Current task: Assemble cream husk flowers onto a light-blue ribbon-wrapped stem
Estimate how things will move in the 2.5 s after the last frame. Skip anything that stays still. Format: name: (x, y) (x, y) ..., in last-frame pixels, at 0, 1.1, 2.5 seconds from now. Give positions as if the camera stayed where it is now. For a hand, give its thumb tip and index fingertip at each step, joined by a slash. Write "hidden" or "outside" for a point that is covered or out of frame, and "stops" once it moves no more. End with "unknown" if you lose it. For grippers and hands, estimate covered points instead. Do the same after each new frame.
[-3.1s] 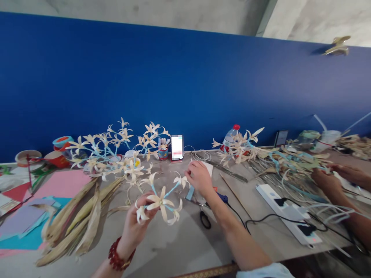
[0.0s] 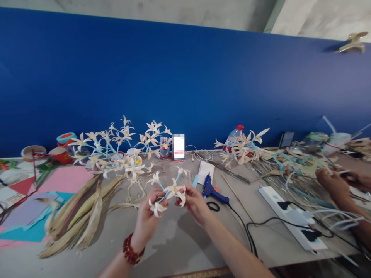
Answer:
left hand: (166, 200)/(166, 196) (175, 197)/(174, 197) (173, 192)/(171, 195)
right hand: (180, 193)/(181, 194) (181, 196)/(179, 198) (192, 189)/(185, 185)

